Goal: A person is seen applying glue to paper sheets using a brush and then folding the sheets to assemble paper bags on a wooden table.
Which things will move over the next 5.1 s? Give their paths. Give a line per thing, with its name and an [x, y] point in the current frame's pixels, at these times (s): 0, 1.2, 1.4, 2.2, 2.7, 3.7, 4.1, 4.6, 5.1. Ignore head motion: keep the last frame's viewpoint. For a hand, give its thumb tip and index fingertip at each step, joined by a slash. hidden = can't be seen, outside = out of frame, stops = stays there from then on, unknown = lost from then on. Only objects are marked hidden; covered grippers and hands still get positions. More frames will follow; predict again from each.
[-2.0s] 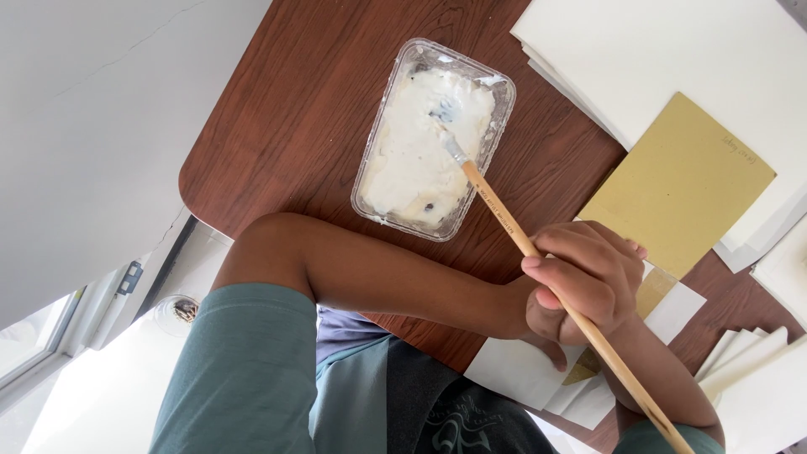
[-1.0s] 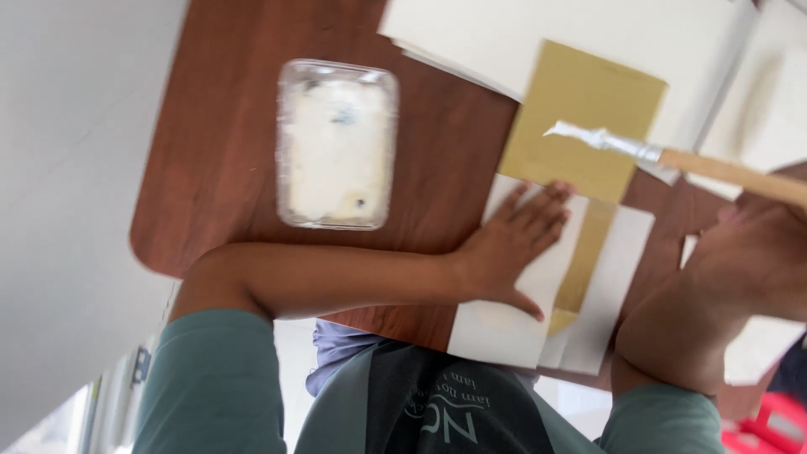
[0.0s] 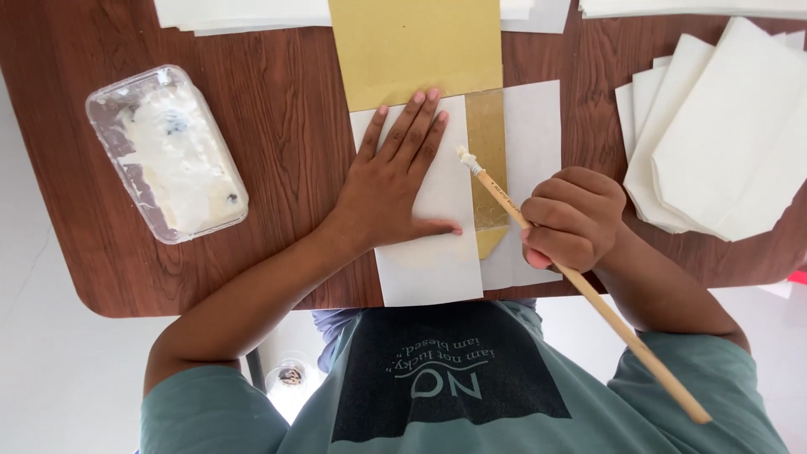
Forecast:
long wooden glue brush: [574, 277] [596, 167] [590, 189] [549, 239] [597, 177] [565, 213] [551, 225] [593, 153] [562, 196]
right hand: [531, 258]/[538, 233] [558, 164]/[546, 161] [543, 182]/[532, 173] [515, 231]/[525, 208] [575, 182]/[555, 177] [534, 198]/[540, 184] [517, 213]/[522, 197] [573, 157]/[557, 151] [531, 179]/[538, 168]

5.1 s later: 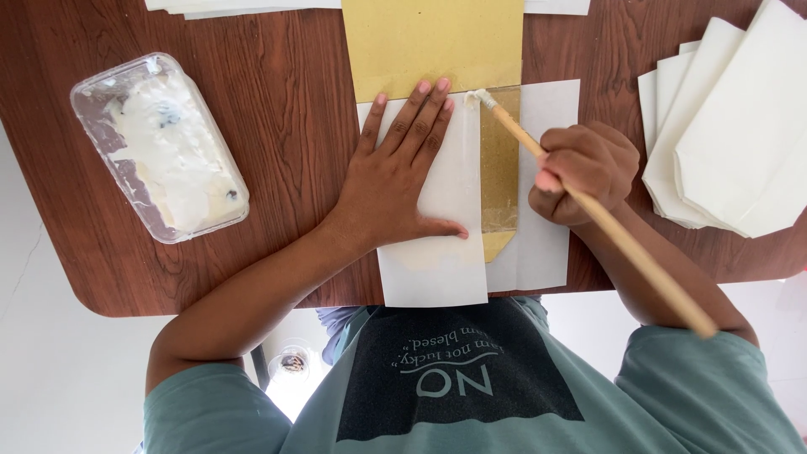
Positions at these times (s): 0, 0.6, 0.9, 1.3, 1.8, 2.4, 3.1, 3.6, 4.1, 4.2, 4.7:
long wooden glue brush: [581, 197] [607, 237] [585, 247] [615, 169] [615, 168] [593, 243] [584, 234] [604, 222] [605, 238] [617, 213] [619, 136]
right hand: [549, 179]/[554, 166] [567, 235]/[557, 219] [537, 233]/[542, 214] [583, 179]/[554, 181] [559, 155]/[558, 146] [544, 235]/[544, 209] [546, 220]/[542, 202] [560, 210]/[547, 192] [553, 223]/[545, 211] [557, 208]/[540, 207] [601, 129]/[577, 131]

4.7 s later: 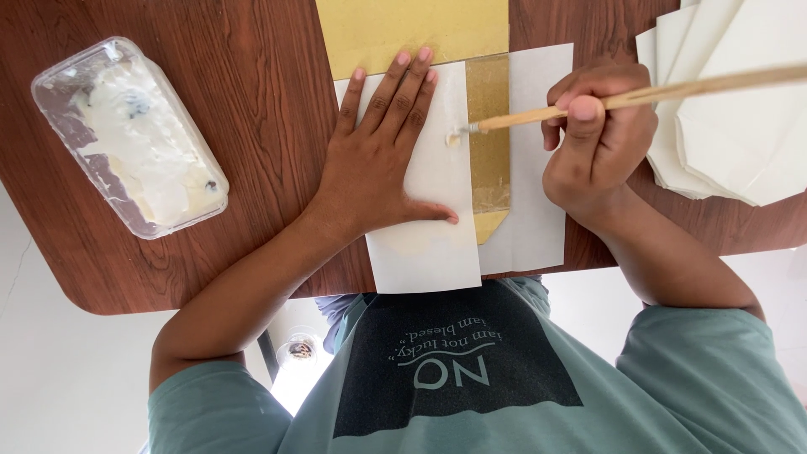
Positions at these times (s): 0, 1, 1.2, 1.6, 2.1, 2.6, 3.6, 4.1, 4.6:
long wooden glue brush: [612, 102] [606, 217] [630, 201] [603, 204] [599, 219] [608, 194] [592, 212] [603, 182] [597, 132]
left hand: [464, 223]/[433, 73] [467, 226]/[433, 73] [465, 230]/[433, 73] [469, 232]/[433, 73] [464, 239]/[433, 72] [464, 238]/[433, 72] [460, 234]/[426, 58] stops
right hand: [591, 95]/[567, 100] [559, 214]/[545, 203] [597, 199]/[573, 186] [541, 205]/[528, 200] [538, 210]/[524, 192] [538, 197]/[521, 190] [530, 206]/[518, 197] [533, 189]/[511, 181] [539, 176]/[512, 183]

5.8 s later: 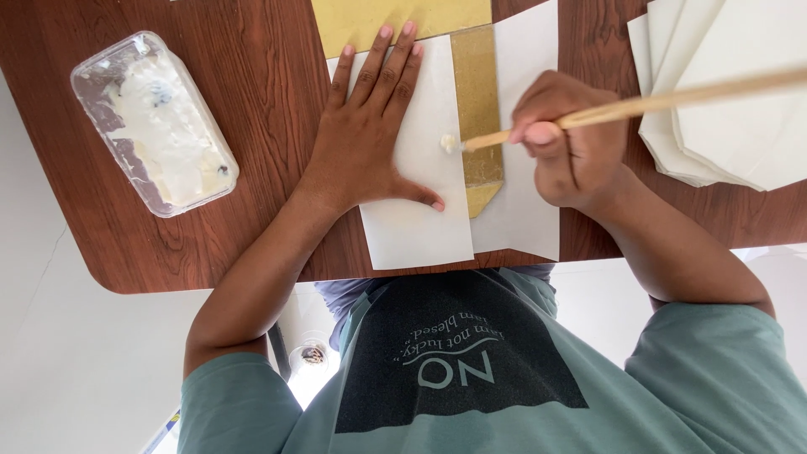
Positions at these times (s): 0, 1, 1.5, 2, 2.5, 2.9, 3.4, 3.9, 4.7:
long wooden glue brush: [605, 113] [541, 6] [356, 46] [356, 222] [368, 194] [376, 210] [377, 203] [361, 95] [373, 161]
clear plastic glue tub: [155, 124] [155, 124] [262, 174] [299, 183] [295, 183] [294, 182] [289, 184] [272, 170] [250, 144]
right hand: [536, 125]/[511, 135] outside [344, 53]/[364, 52] [326, 222]/[322, 205] [336, 198]/[337, 177] [336, 204]/[338, 188] [334, 201]/[336, 188] [364, 87]/[376, 79] [331, 171]/[328, 154]

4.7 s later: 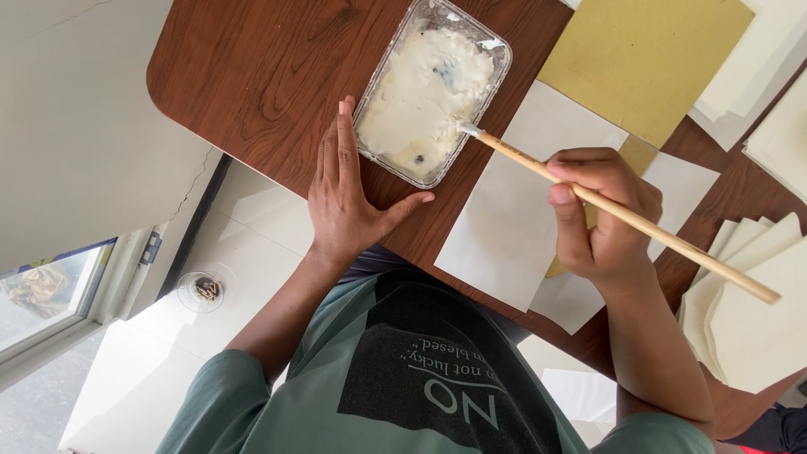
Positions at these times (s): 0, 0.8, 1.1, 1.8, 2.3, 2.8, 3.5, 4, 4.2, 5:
long wooden glue brush: [609, 207] [787, 140] outside [747, 296] [676, 366] [679, 363] [724, 270] [698, 327] [710, 343] [700, 299]
clear plastic glue tub: [431, 93] [405, 38] [396, 18] stops
left hand: [439, 192]/[343, 110] [439, 126]/[332, 41] [521, 213]/[550, 121] [549, 265]/[623, 154] [539, 263]/[631, 166] [538, 264]/[631, 167] [539, 263]/[634, 168] stops
right hand: [562, 187]/[556, 169] outside outside [725, 283]/[686, 277] [650, 336]/[647, 324] [652, 326]/[643, 314] [687, 258]/[660, 251] [670, 308]/[642, 305] [692, 322]/[660, 308] [648, 282]/[625, 273]

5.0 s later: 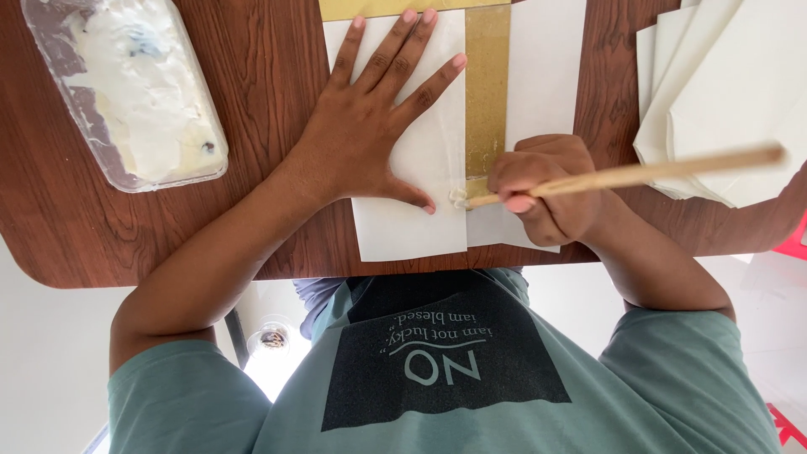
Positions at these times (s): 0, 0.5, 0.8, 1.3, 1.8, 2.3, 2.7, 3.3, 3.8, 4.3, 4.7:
long wooden glue brush: [586, 182] [600, 131] [568, 293] [617, 205] [608, 168] [595, 164] [587, 190] [555, 231] [583, 223] [589, 240] [638, 185]
right hand: [518, 198]/[506, 191] [529, 157]/[513, 152] [513, 264]/[532, 237] [566, 212]/[548, 210] [541, 205]/[524, 200] [532, 201]/[513, 201] [515, 209]/[508, 202] [493, 244]/[497, 233] [514, 215]/[506, 200] [522, 232]/[524, 221] [589, 190]/[572, 190]

